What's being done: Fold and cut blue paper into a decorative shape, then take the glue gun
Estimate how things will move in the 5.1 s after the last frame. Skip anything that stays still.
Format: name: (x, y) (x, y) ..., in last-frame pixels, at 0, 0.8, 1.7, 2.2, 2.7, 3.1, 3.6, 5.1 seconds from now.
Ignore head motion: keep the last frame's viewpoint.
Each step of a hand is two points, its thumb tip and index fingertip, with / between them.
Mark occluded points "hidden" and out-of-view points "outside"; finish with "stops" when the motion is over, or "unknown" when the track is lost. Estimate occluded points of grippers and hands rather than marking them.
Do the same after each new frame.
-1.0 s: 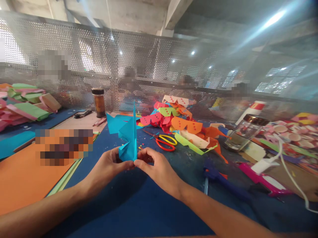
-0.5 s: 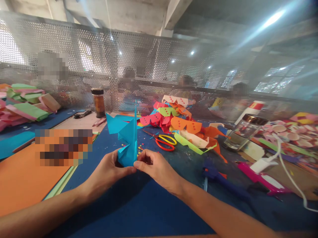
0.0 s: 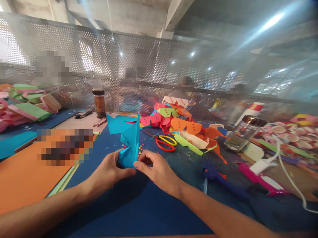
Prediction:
folded blue paper glasses: (131, 147) (134, 149) (135, 146) (139, 145) (140, 146) (143, 143) stops
right hand: (134, 162)/(137, 166) (137, 157)/(142, 162) (136, 158)/(143, 166) (138, 153)/(145, 162) (140, 151)/(146, 159) (146, 145)/(148, 153) stops

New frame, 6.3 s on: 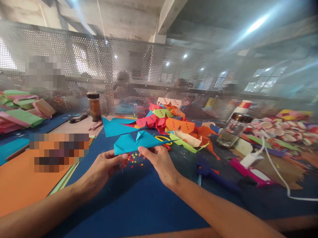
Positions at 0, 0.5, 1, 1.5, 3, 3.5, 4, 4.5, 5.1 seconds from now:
folded blue paper glasses: (136, 142) (133, 144) (134, 158) (138, 168) (127, 150) (127, 149) (127, 149) (129, 148) (130, 148)
left hand: (129, 154)/(126, 158) (127, 153)/(125, 156) (128, 158)/(126, 160) (131, 165)/(131, 166) (125, 151)/(120, 156) (126, 150)/(120, 157) (126, 152)/(122, 158) (130, 156)/(125, 163) (131, 158)/(126, 165)
right hand: (138, 147)/(140, 154) (135, 152)/(135, 153) (142, 142)/(137, 150) (132, 161)/(135, 164) (137, 163)/(131, 163) (135, 167)/(131, 167) (133, 169)/(131, 168) (129, 169)/(135, 167) (130, 168)/(136, 165)

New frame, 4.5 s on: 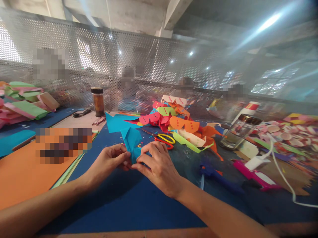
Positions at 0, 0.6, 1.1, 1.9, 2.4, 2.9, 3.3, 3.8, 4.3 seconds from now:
left hand: (134, 153)/(128, 159) (135, 154)/(130, 161) (135, 154)/(129, 161) (134, 151)/(128, 158) (131, 149)/(126, 156) (132, 150)/(125, 157) (134, 153)/(128, 159) (134, 155)/(129, 160) (136, 160)/(131, 165)

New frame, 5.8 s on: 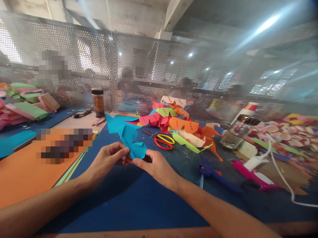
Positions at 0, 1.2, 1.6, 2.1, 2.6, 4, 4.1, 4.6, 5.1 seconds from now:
right hand: (133, 160)/(130, 158) (133, 160)/(134, 164) (134, 161)/(136, 166) (134, 160)/(136, 165) (135, 156)/(135, 165) (133, 160)/(134, 168) (132, 161)/(133, 167) (133, 163)/(137, 170) (132, 162)/(134, 169)

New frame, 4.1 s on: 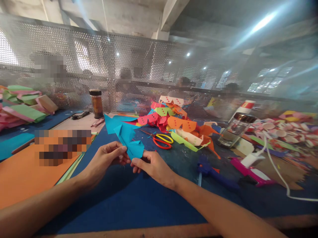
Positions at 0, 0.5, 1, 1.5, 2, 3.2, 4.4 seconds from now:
folded blue paper glasses: (130, 141) (131, 143) (131, 144) (131, 144) (131, 144) (125, 149) (129, 151)
left hand: (128, 147)/(124, 156) (130, 149)/(127, 159) (130, 149)/(126, 157) (128, 148)/(125, 155) (128, 147)/(126, 152) (127, 148)/(129, 147) (121, 139)/(124, 142)
right hand: (131, 160)/(132, 167) (132, 163)/(136, 170) (131, 162)/(133, 169) (132, 162)/(134, 171) (133, 161)/(135, 166) (136, 152)/(136, 162) (143, 144)/(146, 150)

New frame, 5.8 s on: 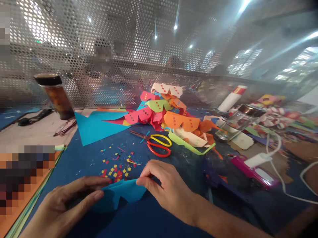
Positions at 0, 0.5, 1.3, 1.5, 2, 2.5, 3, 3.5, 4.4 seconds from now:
folded blue paper glasses: (119, 194) (114, 205) (109, 205) (109, 206) (109, 203) (109, 205) (111, 208) stops
left hand: (100, 194)/(104, 179) (105, 205)/(108, 197) (107, 200)/(105, 197) (107, 199)/(104, 198) (107, 197)/(104, 197) (108, 197)/(105, 199) (107, 199)/(107, 201) (107, 198)/(108, 199) (108, 198)/(106, 203)
right hand: (137, 178)/(144, 185) (128, 201)/(134, 197) (130, 187)/(138, 196) (131, 186)/(142, 197) (130, 186)/(136, 199) (129, 187)/(138, 196) (129, 190)/(140, 201) (129, 187)/(143, 200) (129, 187)/(138, 201)

